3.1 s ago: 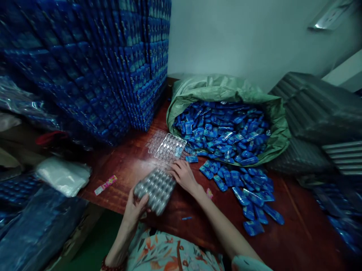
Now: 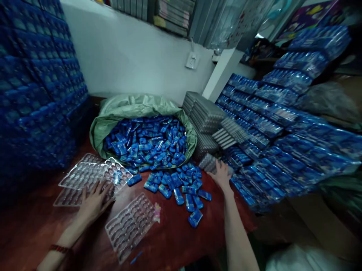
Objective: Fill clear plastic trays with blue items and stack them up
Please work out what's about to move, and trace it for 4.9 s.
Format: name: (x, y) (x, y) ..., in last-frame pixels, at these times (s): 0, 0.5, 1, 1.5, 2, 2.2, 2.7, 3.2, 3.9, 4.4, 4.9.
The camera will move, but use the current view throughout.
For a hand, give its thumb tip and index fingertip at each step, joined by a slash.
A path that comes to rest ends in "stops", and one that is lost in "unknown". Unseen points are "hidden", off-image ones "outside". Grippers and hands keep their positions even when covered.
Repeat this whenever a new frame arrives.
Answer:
stack of clear plastic trays: (214, 165) (216, 164) (226, 146) (235, 130) stops
clear plastic tray: (130, 225) (130, 225) (130, 225) (130, 225) (130, 225) (130, 225) (130, 225) (127, 230) (116, 247) (107, 254) (107, 254)
clear plastic tray: (76, 194) (77, 201) (79, 206) (48, 228) stops
clear plastic tray: (85, 176) (72, 182) stops
left hand: (112, 196)/(112, 184) (105, 203)/(107, 190) (106, 205)/(107, 192) (126, 146)/(123, 138) (136, 138)/(132, 137) (144, 143)/(141, 141) (147, 163)/(149, 155) (121, 221)/(123, 212) (123, 234)/(129, 220) (145, 192)/(148, 185) (108, 223)/(109, 219)
right hand: (210, 169)/(216, 160) (221, 168)/(223, 162) unknown

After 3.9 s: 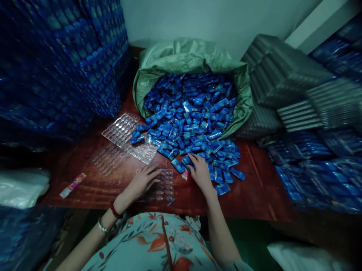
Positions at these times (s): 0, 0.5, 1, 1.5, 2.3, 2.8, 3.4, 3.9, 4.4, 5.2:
small blue packet: hidden hidden (150, 169) (144, 172) (158, 174) (155, 172) stops
small blue packet: (178, 166) (179, 168) (181, 167) (160, 173) (165, 176) stops
small blue packet: hidden hidden hidden hidden hidden (168, 147) (142, 166) (138, 184) (145, 186) (150, 183)
small blue packet: hidden hidden hidden hidden hidden (184, 158) (174, 186) (167, 184) (163, 187) (162, 184)
left hand: (158, 178)/(163, 171) (177, 154)/(180, 149) (149, 167)/(149, 165) (143, 176)/(145, 172) (148, 178)/(155, 171) (166, 153)/(169, 155) (145, 169)/(147, 162) (137, 186)/(141, 179) (145, 193)/(147, 183) (140, 187)/(146, 181)
right hand: (190, 164)/(187, 154) (180, 171)/(180, 161) (181, 172)/(180, 164) (171, 177)/(164, 172) (162, 180)/(161, 173) (189, 161)/(185, 154) (180, 185)/(179, 180) (172, 188)/(171, 182) (168, 193)/(158, 187) (166, 190)/(156, 183)

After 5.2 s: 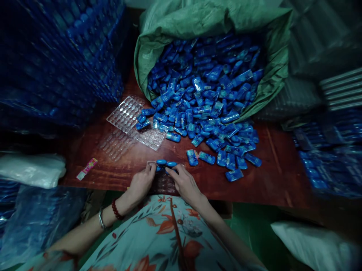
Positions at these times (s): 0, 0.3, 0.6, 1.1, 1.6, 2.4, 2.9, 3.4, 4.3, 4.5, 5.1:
small blue packet: (158, 169) (160, 167) (162, 166) (167, 163) stops
small blue packet: hidden hidden (173, 136) (177, 137) (177, 139) (164, 169) (164, 167) (167, 167) stops
small blue packet: (192, 157) (192, 157) (192, 157) (192, 156) (192, 175) (172, 171) (174, 171) stops
small blue packet: hidden hidden hidden hidden hidden hidden hidden (202, 137) (156, 172) (158, 175) (162, 172)
small blue packet: (207, 158) (207, 158) (207, 158) (207, 158) (207, 158) (207, 158) (207, 158) (206, 157) (197, 174) (179, 178) (177, 176)
left hand: (149, 172)/(155, 166) (151, 169)/(155, 163) (157, 169)/(160, 166) (176, 140)/(177, 136) (173, 141)/(179, 138) (158, 173)/(166, 169) (158, 173)/(167, 168) (199, 142)/(200, 140) (151, 174)/(154, 167) (150, 179)/(156, 173) (159, 178)/(168, 173)
right hand: (175, 176)/(164, 168) (172, 174)/(168, 171) (173, 173)/(171, 169) (191, 160)/(197, 154) (194, 178)/(193, 172) (174, 173)/(172, 174) (168, 173)/(167, 171) (210, 161)/(209, 152) (200, 177)/(196, 172) (184, 181)/(179, 176) (172, 178)/(167, 175)

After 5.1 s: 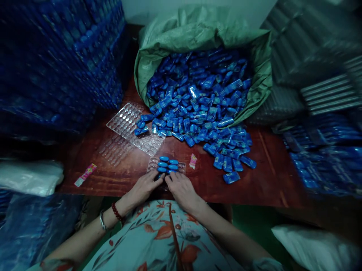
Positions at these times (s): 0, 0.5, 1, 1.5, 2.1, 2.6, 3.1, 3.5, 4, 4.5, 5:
clear plastic tray: (149, 141) (145, 139) (139, 145) (139, 148) stops
small blue packet: hidden hidden hidden (156, 128) (156, 174) (158, 176) (161, 178) stops
small blue packet: hidden hidden (182, 144) (185, 147) (178, 184) (174, 182) (171, 180) stops
small blue packet: hidden hidden (173, 139) (173, 139) (173, 139) (173, 139) (173, 139) (172, 138) (145, 162) (142, 185) (151, 185)
small blue packet: hidden hidden hidden hidden hidden hidden (193, 137) (188, 150) (180, 189) (181, 195) (174, 192)
left hand: (159, 182)/(167, 177) (158, 149)/(161, 141) (147, 158)/(152, 150) (161, 137)/(159, 131) (151, 178)/(153, 173) (161, 190)/(168, 183) (167, 144)/(168, 139) (172, 141)/(173, 138) (146, 163)/(143, 162) (143, 184)/(141, 179) (144, 190)/(153, 182)
right hand: (171, 182)/(166, 178) (186, 163)/(182, 160) (183, 149)/(180, 140) (185, 150)/(188, 147) (181, 191)/(176, 183) (173, 186)/(168, 183) (191, 141)/(191, 132) (189, 152)/(187, 144) (184, 190)/(186, 181) (186, 189)/(186, 185) (182, 198)/(176, 192)

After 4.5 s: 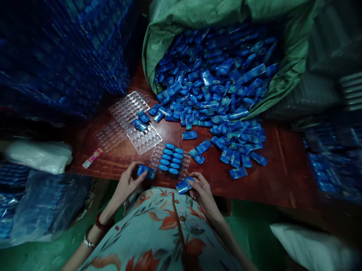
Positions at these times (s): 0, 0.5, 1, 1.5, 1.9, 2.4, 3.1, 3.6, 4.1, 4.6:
small blue packet: (146, 172) (155, 173) (160, 174) (162, 175) hidden hidden (163, 171) stops
small blue packet: (184, 185) (177, 181) (179, 185) (180, 187) (181, 185) (176, 177) hidden hidden (178, 178) hidden
left hand: (147, 171)/(145, 166) (148, 177)/(157, 170) (152, 176)/(162, 172) (153, 179)/(163, 177) (159, 179)/(164, 178) (158, 175)/(164, 177) (157, 174)/(165, 171) (143, 170)/(147, 169) (153, 172)/(157, 167) (153, 172)/(157, 175)
right hand: (189, 179)/(190, 176) (185, 188)/(179, 182) (188, 179)/(187, 180) (181, 189)/(185, 188) (185, 188)/(181, 182) (178, 182)/(178, 173) (170, 187)/(164, 184) (153, 184)/(146, 184) (184, 181)/(177, 173) (176, 177)/(173, 174)

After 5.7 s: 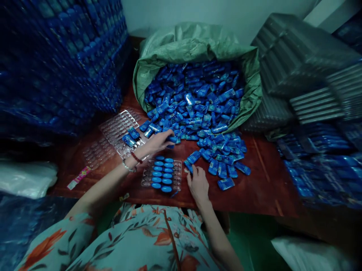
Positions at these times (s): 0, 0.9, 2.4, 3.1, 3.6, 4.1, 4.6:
small blue packet: (174, 139) (150, 157) (148, 162) stops
small blue packet: (188, 166) (180, 164) stops
small blue packet: hidden hidden hidden (162, 136) (144, 173) (147, 170) (148, 169)
small blue packet: hidden hidden (182, 141) (180, 173) (177, 171) stops
left hand: (172, 144)/(174, 138) (147, 158)/(152, 158) (174, 139)/(181, 136) (163, 137)/(166, 130) (138, 176)/(146, 170) (146, 174)/(154, 171) (160, 140)/(158, 139)
right hand: (189, 172)/(191, 165) (188, 167)/(180, 161) (178, 143)/(179, 135) (187, 177)/(181, 171) (181, 173)/(172, 170) (179, 173)/(172, 168) (186, 142)/(188, 137)

